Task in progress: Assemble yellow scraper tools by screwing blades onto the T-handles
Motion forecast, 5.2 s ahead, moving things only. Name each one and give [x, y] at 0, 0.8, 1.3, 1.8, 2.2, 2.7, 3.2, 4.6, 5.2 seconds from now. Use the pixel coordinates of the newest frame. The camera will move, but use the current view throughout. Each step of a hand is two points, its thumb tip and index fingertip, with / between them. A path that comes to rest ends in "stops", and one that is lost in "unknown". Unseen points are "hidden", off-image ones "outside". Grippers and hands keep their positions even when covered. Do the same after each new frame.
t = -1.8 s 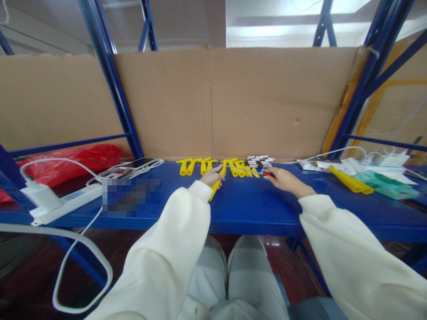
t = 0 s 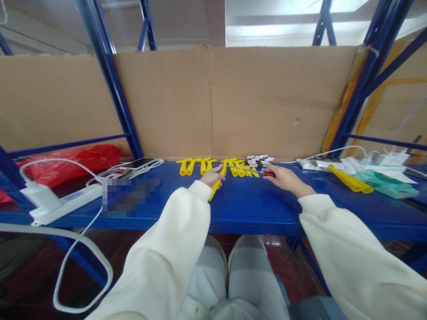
yellow T-handle scraper: [218, 181] [218, 182] [218, 182] [218, 181] [219, 181] [220, 182] [220, 181] [240, 179] [240, 181]
left hand: [225, 176]/[222, 164] [224, 176]/[222, 164] [225, 175]/[222, 164] [225, 175]/[221, 164] [225, 174]/[224, 164] [227, 177]/[220, 163] [227, 177]/[221, 172] [241, 173]/[239, 168] [239, 170]/[237, 168]

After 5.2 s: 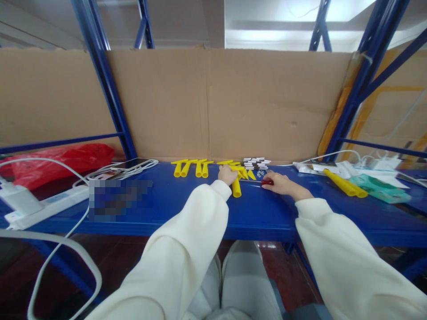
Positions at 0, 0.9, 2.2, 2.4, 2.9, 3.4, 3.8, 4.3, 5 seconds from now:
yellow T-handle scraper: [236, 184] [236, 182] [236, 182] [236, 182] [236, 182] [236, 182] [236, 182] [235, 182] [207, 164]
black and white cardboard sleeve: hidden hidden [250, 159] [252, 154] [244, 161] [242, 159] [246, 153] [244, 155] [239, 161]
left hand: [235, 173]/[233, 171] [218, 168]/[220, 167] [218, 168]/[219, 166] [217, 167]/[219, 166] [230, 162]/[231, 165] [232, 165]/[230, 157] [235, 172]/[227, 174] [242, 180]/[232, 176] [209, 156]/[208, 161]
right hand: [263, 185]/[262, 182] [264, 158]/[267, 160] [255, 156]/[261, 157] [258, 150]/[262, 152] [249, 157]/[253, 151] [249, 159]/[255, 155] [250, 160]/[256, 156] [248, 162]/[254, 158] [247, 162]/[252, 160]

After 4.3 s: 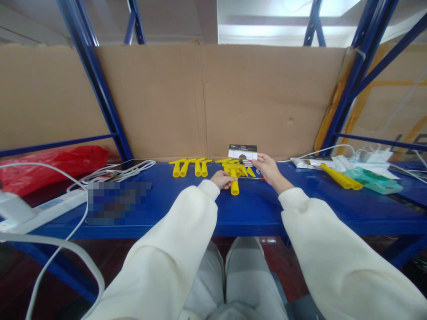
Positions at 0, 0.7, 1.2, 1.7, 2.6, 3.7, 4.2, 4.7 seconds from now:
yellow T-handle scraper: [234, 180] [205, 163] [213, 165] [233, 173] [247, 180] [250, 186] [257, 182] [336, 146]
black and white cardboard sleeve: [243, 153] [239, 159] [231, 165] [230, 163] [234, 162] [231, 171] [233, 168] [311, 135]
left hand: [242, 178]/[232, 174] [208, 155]/[207, 160] [219, 154]/[217, 159] [224, 157]/[222, 158] [218, 150]/[227, 160] [225, 169]/[223, 162] [228, 161]/[224, 162] [222, 164]/[220, 161]
right hand: [247, 160]/[253, 155] [247, 160]/[251, 158] [241, 168]/[246, 166] [240, 167]/[247, 166] [242, 163]/[249, 163] [238, 180]/[238, 173] [245, 180]/[236, 178] [303, 146]/[303, 139]

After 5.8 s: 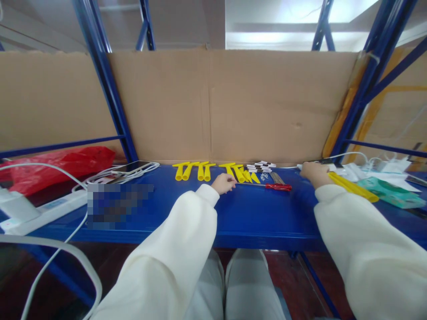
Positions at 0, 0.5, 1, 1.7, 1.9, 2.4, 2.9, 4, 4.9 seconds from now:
yellow T-handle scraper: [230, 172] [229, 172] [221, 176] [244, 174] [244, 177] [235, 178] [232, 179] [230, 174] [231, 174]
thin metal scraper blade: hidden hidden [277, 177] [269, 171] [267, 171] [250, 173] [246, 176] [248, 172] hidden
left hand: [235, 183]/[236, 185] [233, 181]/[233, 177] [222, 181]/[217, 174] [228, 184]/[232, 177] [227, 185]/[232, 178] [229, 183]/[234, 177] [234, 182]/[237, 173] [231, 175]/[232, 169] [233, 180]/[236, 175]
right hand: [304, 171]/[303, 170] [280, 174]/[279, 177] [280, 175]/[278, 178] [262, 171]/[266, 178] [262, 168]/[263, 174] [241, 175]/[247, 178] [239, 178]/[243, 179] [249, 172]/[250, 174] [270, 177]/[268, 179]

